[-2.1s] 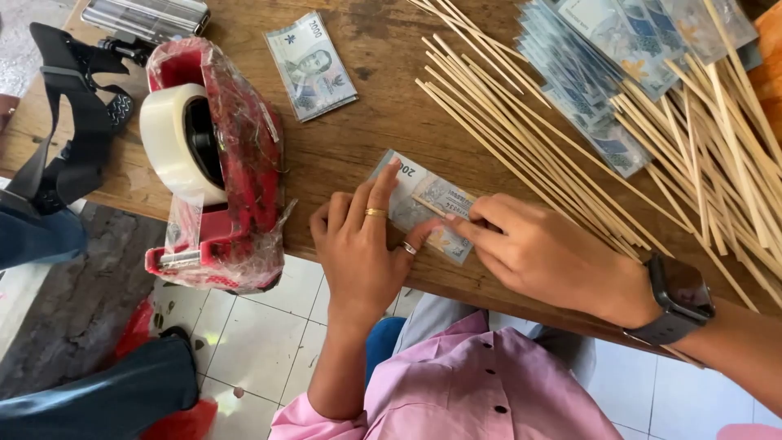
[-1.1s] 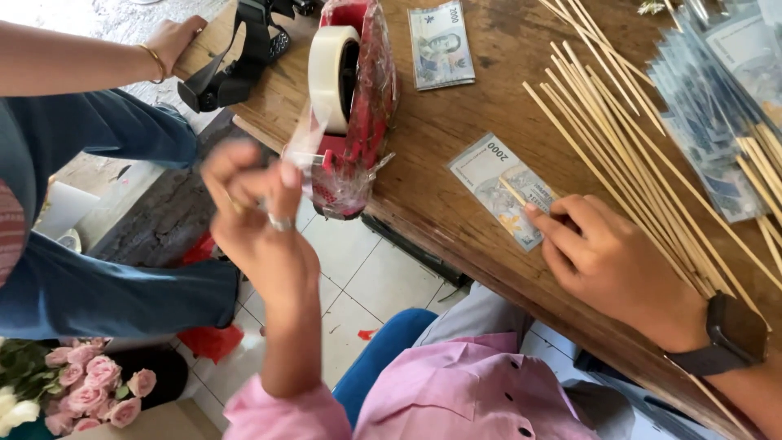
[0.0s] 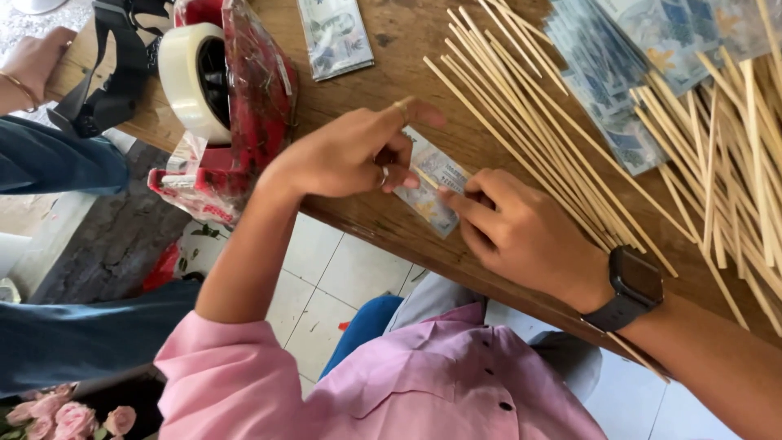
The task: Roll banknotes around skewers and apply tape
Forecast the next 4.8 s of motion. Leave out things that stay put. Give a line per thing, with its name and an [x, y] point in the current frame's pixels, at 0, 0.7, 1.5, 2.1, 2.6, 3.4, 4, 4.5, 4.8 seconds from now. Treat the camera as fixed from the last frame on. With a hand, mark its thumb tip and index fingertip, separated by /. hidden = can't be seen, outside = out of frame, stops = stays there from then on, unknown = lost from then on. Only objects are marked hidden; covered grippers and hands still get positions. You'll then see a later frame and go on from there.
2000 rupiah banknote: [430, 183] [427, 186] [422, 190] [421, 188] [406, 169] [406, 163] [409, 166] [439, 182] [433, 186]
wooden skewer: [433, 183] [437, 183] [438, 191] [421, 179] [425, 178] [434, 181] [438, 184] [530, 268] [525, 265]
left hand: [403, 180]/[445, 122] [412, 169]/[444, 141] [407, 169]/[414, 142] [392, 145]/[412, 164] [205, 94]/[240, 91] [132, 118]/[167, 122] [154, 249]/[166, 247] [439, 196]/[476, 121] [439, 181]/[437, 162]
right hand: [468, 213]/[441, 195] [465, 207]/[441, 192] [460, 207]/[423, 171] [459, 216]/[421, 186] [457, 202]/[427, 177] [454, 194]/[463, 197] [459, 198]/[469, 201] [482, 225]/[469, 169] [477, 221]/[471, 169]

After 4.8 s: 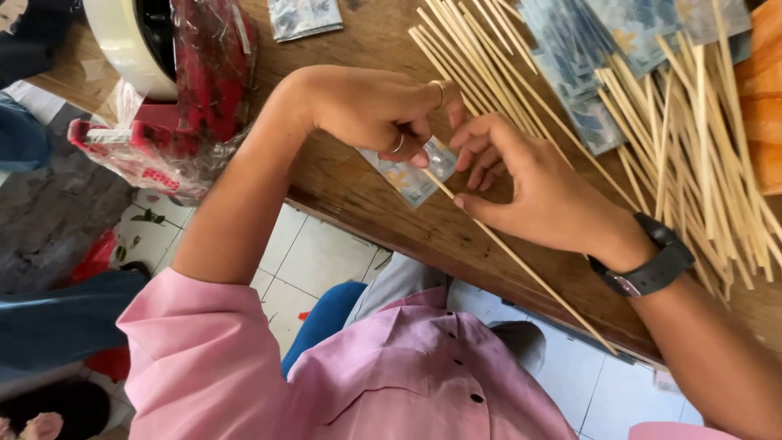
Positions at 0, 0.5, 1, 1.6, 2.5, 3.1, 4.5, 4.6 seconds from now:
2000 rupiah banknote: [413, 169] [405, 174] [400, 164] [408, 153] [374, 138] [376, 135] [404, 161] [396, 157]
wooden skewer: [503, 247] [501, 243] [501, 246] [426, 164] [406, 156] [408, 155] [420, 162] [419, 162]
left hand: [420, 163]/[418, 143] [423, 167]/[442, 151] [416, 175]/[387, 146] [356, 107]/[382, 106] [65, 113]/[62, 136] [76, 170]/[70, 187] [382, 146]/[414, 104] [405, 155]/[399, 106]
right hand: [457, 204]/[454, 150] [461, 204]/[443, 172] [451, 201]/[429, 181] [457, 197]/[443, 180] [427, 176]/[435, 162] [425, 171]/[437, 161] [431, 173]/[428, 155] [430, 174]/[433, 162]

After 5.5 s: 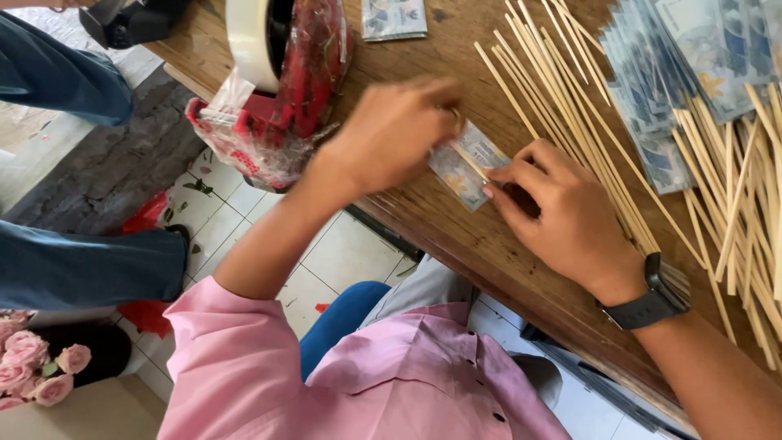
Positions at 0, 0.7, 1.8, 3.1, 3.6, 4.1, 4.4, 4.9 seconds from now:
2000 rupiah banknote: [464, 161] [452, 149] [454, 152] [452, 156] [450, 164] [450, 154] [457, 143] outside
wooden skewer: [477, 170] [478, 171] [481, 174] [479, 172] [479, 177] [478, 176] [495, 191] outside
left hand: [427, 117]/[436, 144] [205, 70]/[230, 90] [264, 144]/[274, 144] [420, 128]/[523, 88] [428, 148]/[450, 109] unknown
right hand: [491, 193]/[495, 175] [492, 192]/[496, 178] [494, 193]/[495, 177] [493, 191]/[497, 175] [494, 195]/[472, 152] [494, 191]/[504, 178] [514, 197]/[533, 206] outside

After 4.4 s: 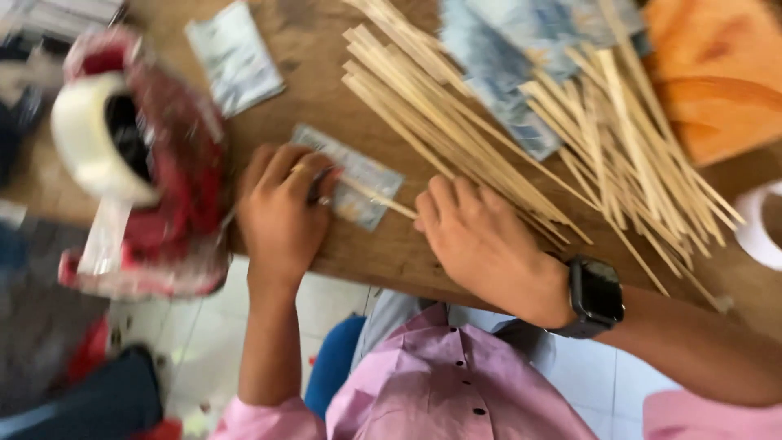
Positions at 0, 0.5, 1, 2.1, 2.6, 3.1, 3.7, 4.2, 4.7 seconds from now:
2000 rupiah banknote: [352, 177] outside outside stops
wooden skewer: [403, 210] [619, 35] [661, 83] stops
2000 rupiah banknote: [235, 59] [235, 59] [235, 59] [326, 91] [398, 178] [394, 174] [397, 171] [393, 156] [384, 158]
wooden skewer: hidden hidden hidden hidden hidden [453, 87] [443, 80] [484, 212] [407, 174]
left hand: [341, 169]/[335, 164] [284, 158]/[284, 161] [314, 146]/[263, 94] [304, 151]/[240, 94] [364, 154]/[369, 132] [362, 151]/[353, 126] [358, 150]/[348, 125] [339, 159]/[342, 145] [328, 199]/[329, 172]
right hand: [417, 214]/[438, 216] [629, 42]/[631, 21] [383, 69]/[390, 79] [377, 121]/[380, 70] [493, 156]/[493, 133] [474, 133]/[489, 145] [473, 76]/[487, 104] [502, 231]/[495, 217] [429, 192]/[412, 171]

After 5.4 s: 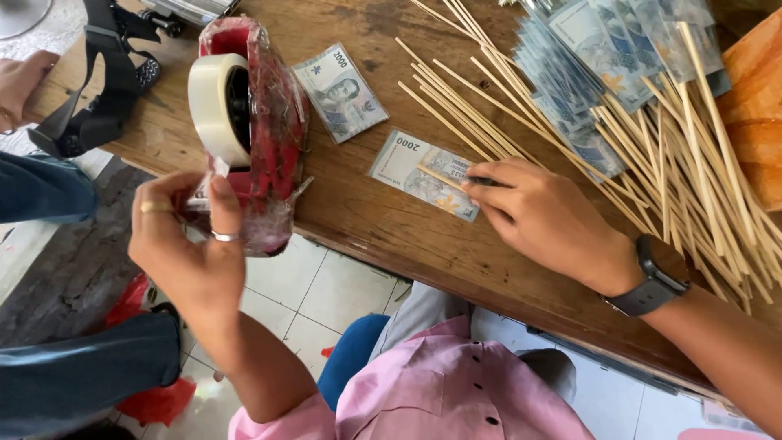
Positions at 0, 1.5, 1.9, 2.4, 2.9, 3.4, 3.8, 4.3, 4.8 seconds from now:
wooden skewer: [457, 185] [551, 262] [563, 273] [556, 261] [555, 264] [561, 271] [571, 284] [541, 253] [544, 260]
left hand: [210, 175]/[199, 183] [134, 256]/[136, 255] [162, 258]/[162, 263] [173, 249]/[186, 263] [208, 218]/[221, 212] [228, 206]/[221, 224] [333, 269]/[330, 250] [403, 129]/[437, 115] [421, 139]/[452, 126]
right hand: [482, 205]/[466, 192] [478, 196]/[470, 186] [472, 201]/[465, 184] [472, 201]/[462, 185] [467, 199]/[458, 185] [467, 196]/[459, 183] [474, 202]/[465, 185] [474, 197]/[455, 179] [477, 197]/[458, 180]

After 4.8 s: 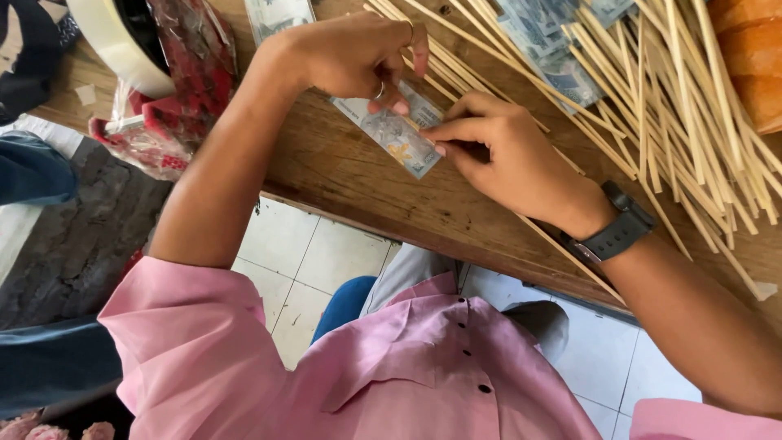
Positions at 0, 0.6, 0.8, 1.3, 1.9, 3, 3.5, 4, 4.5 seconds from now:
2000 rupiah banknote: [397, 128] [396, 125] [398, 122] [418, 153] [381, 116] [371, 118] [373, 117] [382, 117] [393, 111]
wooden skewer: [522, 218] [528, 223] [531, 225] [523, 219] [507, 207] stops
left hand: [382, 93]/[416, 77] [405, 117]/[387, 67] [358, 82]/[384, 85] [405, 133]/[426, 124] outside/[74, 85] [107, 143]/[151, 172] [115, 172]/[134, 178] [121, 172]/[146, 187] [161, 160]/[142, 162]
right hand: [442, 154]/[420, 136] [443, 152]/[422, 136] [442, 152]/[420, 133] [441, 150]/[430, 138] [449, 154]/[433, 134] [449, 149]/[416, 139] [453, 148]/[419, 136] [462, 151]/[428, 136] [473, 149]/[443, 133]

